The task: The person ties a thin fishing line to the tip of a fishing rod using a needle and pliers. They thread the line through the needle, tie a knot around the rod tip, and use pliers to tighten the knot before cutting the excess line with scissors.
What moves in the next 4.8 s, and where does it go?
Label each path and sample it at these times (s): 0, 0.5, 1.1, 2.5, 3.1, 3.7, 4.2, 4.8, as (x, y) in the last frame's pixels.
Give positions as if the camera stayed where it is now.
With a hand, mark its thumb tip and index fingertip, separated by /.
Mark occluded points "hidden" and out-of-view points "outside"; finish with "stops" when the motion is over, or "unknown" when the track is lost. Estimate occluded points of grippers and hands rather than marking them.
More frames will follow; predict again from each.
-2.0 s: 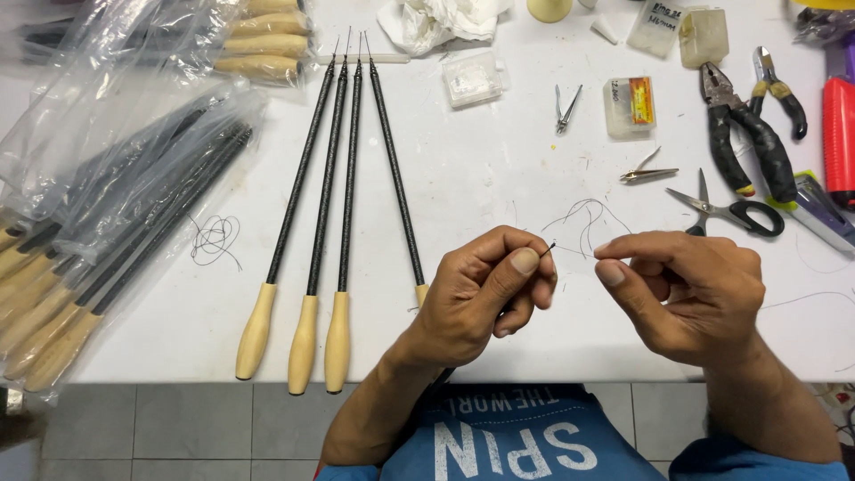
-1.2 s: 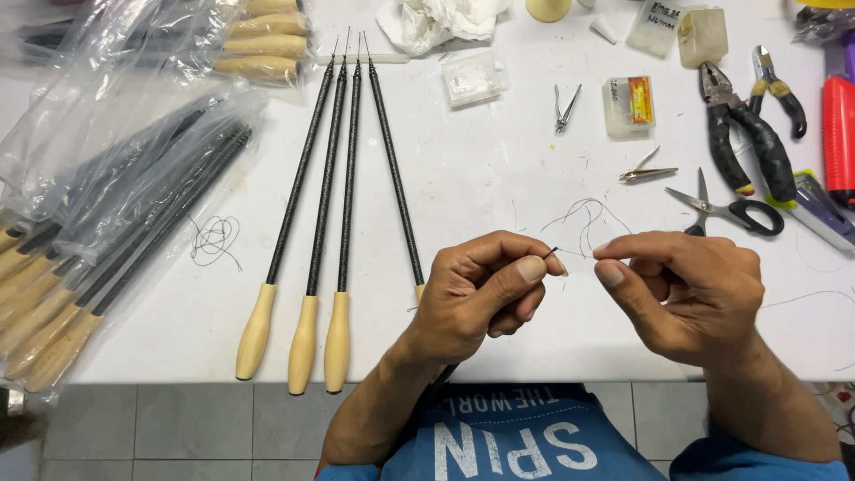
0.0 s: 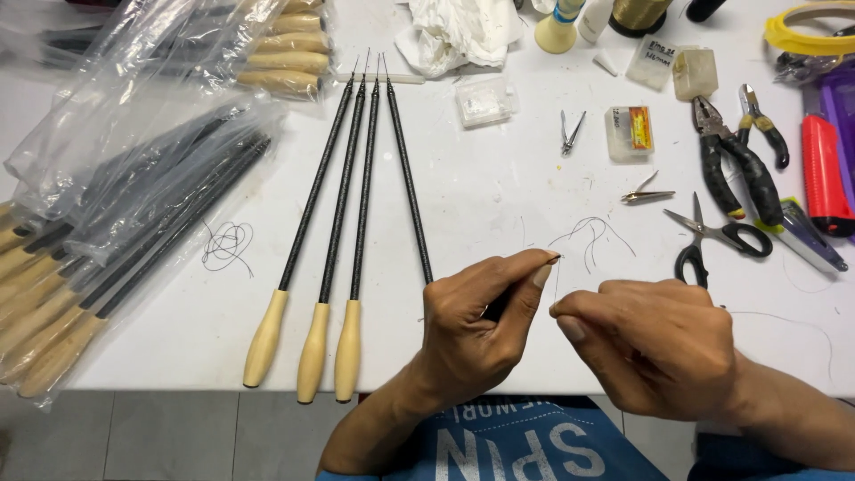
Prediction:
thin black fishing line: (556, 286) (549, 259) (569, 259) (566, 260) (572, 261) (572, 256) (575, 264) (566, 260)
left hand: (541, 274)/(554, 254) (523, 267)/(532, 257) (538, 282)/(548, 266) (520, 267)/(539, 260) (517, 267)/(539, 261) (515, 262)/(543, 270) (528, 279)/(543, 262) (525, 268)/(526, 262)
right hand: (567, 318)/(560, 315) (576, 297)/(565, 277) (596, 244)/(584, 256) (598, 277)/(602, 269) (608, 270)/(613, 265) (605, 269)/(609, 260) (604, 270)/(608, 264) (600, 281)/(601, 274)

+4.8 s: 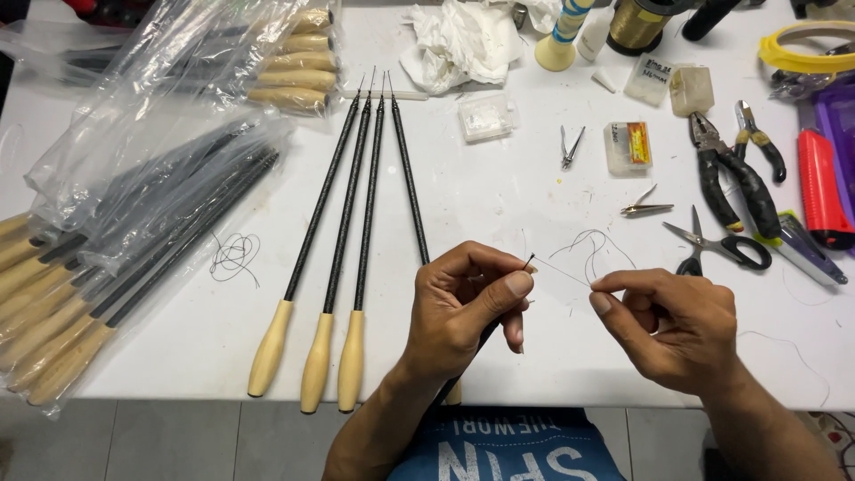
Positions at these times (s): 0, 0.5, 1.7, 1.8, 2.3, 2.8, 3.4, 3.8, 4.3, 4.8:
black telescopic fishing rod: (488, 331) (485, 332) (488, 334) (488, 334) (489, 334) (490, 335) (490, 332) (488, 332) (487, 328) (475, 311)
thin black fishing line: (566, 274) (576, 272) (580, 274) (580, 273) (578, 273) (585, 274) (584, 272) (583, 273) (574, 272) (572, 338)
left hand: (526, 282)/(527, 276) (521, 283)/(525, 276) (516, 282)/(538, 284) (515, 282)/(537, 283) (524, 283)/(531, 273) (524, 284)/(533, 275) (530, 276)/(537, 269) (534, 273)/(538, 270) (538, 267)/(537, 267) (509, 254)/(513, 254)
right hand: (600, 295)/(601, 288) (615, 290)/(620, 282) (620, 283)/(625, 276) (620, 283)/(627, 276) (618, 285)/(624, 278) (625, 283)/(633, 276) (623, 282)/(631, 275) (621, 282)/(627, 275) (605, 286)/(603, 279) (588, 197)/(580, 178)

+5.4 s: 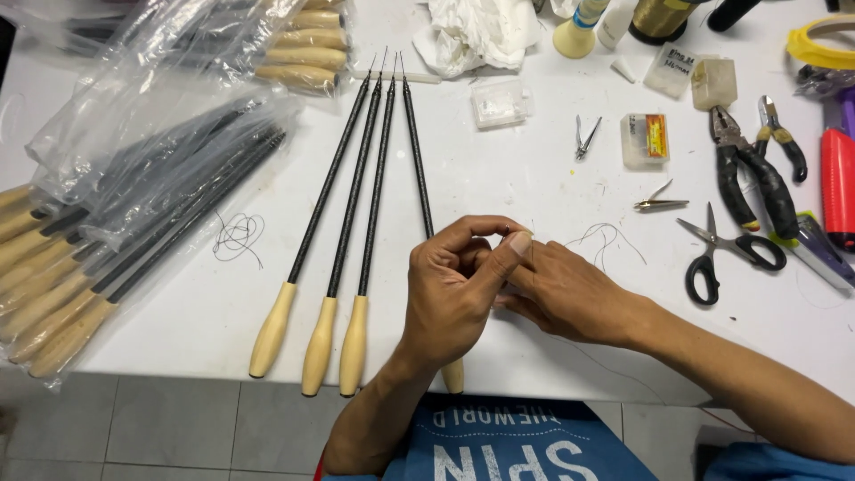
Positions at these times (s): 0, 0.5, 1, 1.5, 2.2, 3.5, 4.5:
thin black fishing line: (588, 354) (580, 354) (559, 330) (556, 330) (556, 330) (594, 307) (573, 312)
long metal needle: (515, 301) (507, 299) (579, 161) (549, 119) (542, 120) (588, 240) (537, 122)
left hand: (528, 244)/(530, 234) (509, 243)/(509, 234) (528, 238)/(531, 239) stops
right hand: (496, 299)/(493, 282) (533, 296)/(539, 292) (602, 183)/(600, 178) (566, 125)/(569, 133) (560, 127)/(561, 134) (646, 267)/(649, 267) (560, 127)/(565, 137)

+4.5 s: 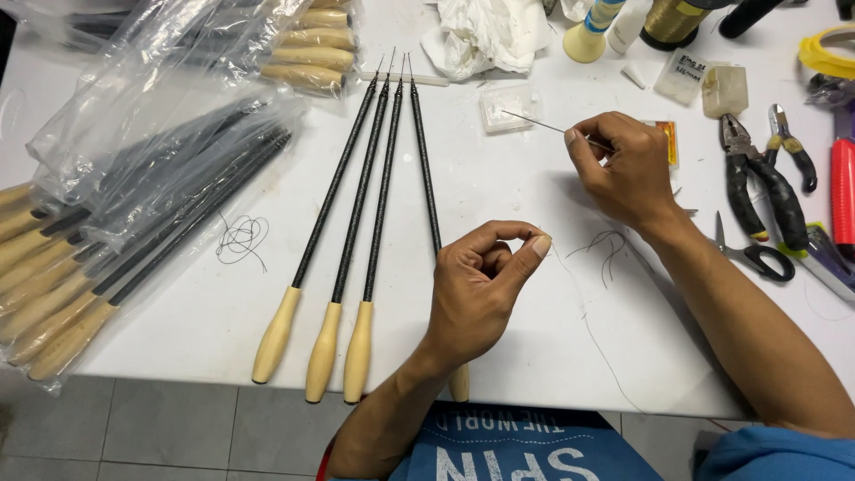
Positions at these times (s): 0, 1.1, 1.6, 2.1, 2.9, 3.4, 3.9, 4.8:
long metal needle: (557, 130) (618, 273) (616, 267) (616, 266) (557, 127) (558, 131) (556, 130) (637, 198)
right hand: (572, 130)/(576, 140) (664, 285)/(665, 282) (659, 281)/(661, 277) (659, 281)/(661, 279) (570, 129)/(574, 136) (573, 130)/(573, 138) (572, 131)/(573, 139) (685, 214)/(680, 227)

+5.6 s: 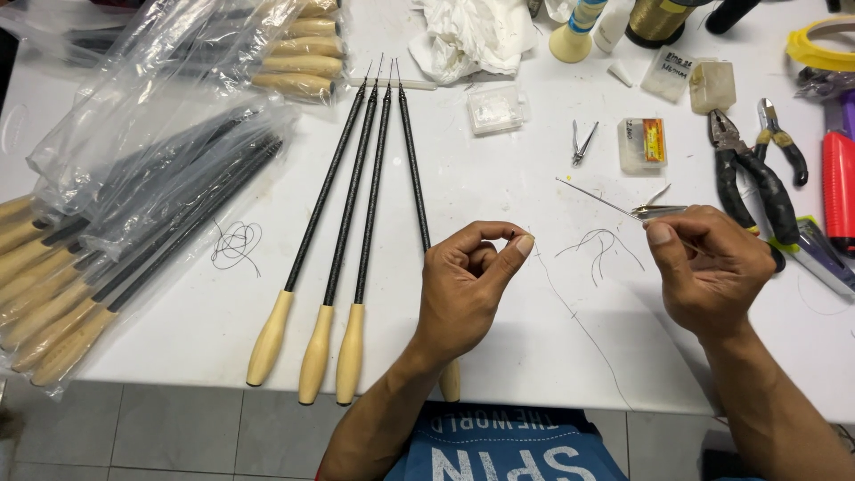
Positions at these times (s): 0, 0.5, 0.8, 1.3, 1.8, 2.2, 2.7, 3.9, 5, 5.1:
black telescopic fishing rod: (490, 297) (491, 294) (491, 294) (489, 278) (495, 274) stops
long metal needle: (616, 207) (618, 208) (618, 208) (622, 217) (597, 263) (590, 262) (595, 260) (592, 260) (599, 254) (601, 253)
left hand: (527, 243)/(528, 247) (528, 243)/(529, 245) (527, 242)/(528, 244) (505, 251)/(504, 256) (514, 250)/(512, 253) (515, 250)/(514, 253) (516, 249)/(515, 253) (515, 249)/(518, 253) stops
right hand: (657, 224)/(656, 237) (659, 225)/(660, 236) (659, 226)/(660, 235) (665, 236)/(664, 246) (638, 277)/(640, 274) (629, 275)/(632, 273) (634, 274)/(636, 275) (633, 273)/(633, 269) stops

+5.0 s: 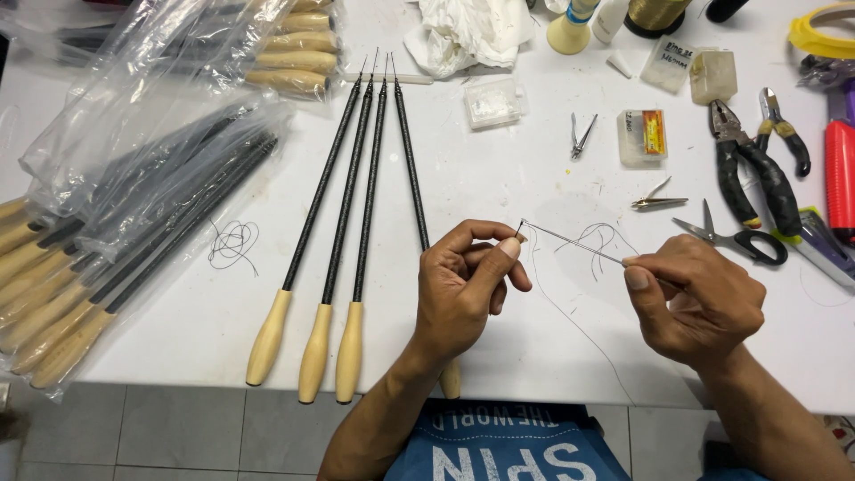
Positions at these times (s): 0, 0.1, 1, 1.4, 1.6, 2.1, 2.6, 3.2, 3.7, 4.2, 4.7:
black telescopic fishing rod: (497, 270) (497, 270) (492, 266) (495, 264) (496, 264) (497, 270) (502, 267) (493, 249) stops
thin black fishing line: (566, 314) (567, 314) (566, 314) (568, 312) (577, 318) (604, 301) (602, 296) (589, 263) (605, 308) stops
long metal needle: (596, 251) (597, 250) (638, 162) (636, 174) (645, 184) stops
black-handled scissors: (723, 242) (723, 242) (723, 242) (723, 242) (723, 242) (728, 251) (720, 258) (559, 290) (556, 270) (654, 231) (676, 283)
left hand: (512, 245)/(519, 245) (512, 245)/(519, 244) (508, 242)/(515, 241) (513, 245)/(518, 243) (513, 246)/(516, 248) (514, 253)/(521, 251) (517, 248)/(524, 245) (504, 230)/(512, 226) (506, 232)/(512, 227) (501, 234)/(508, 232) (504, 237)/(507, 245)
right hand: (636, 264)/(636, 261) (635, 262)/(636, 260) (636, 191)/(641, 199) (634, 194)/(649, 208) (651, 179)/(664, 194) (706, 287)/(735, 241) (720, 294)/(727, 235) (575, 316)/(525, 290) (572, 284)/(524, 269) (654, 279)/(647, 222) (687, 319)/(691, 252)

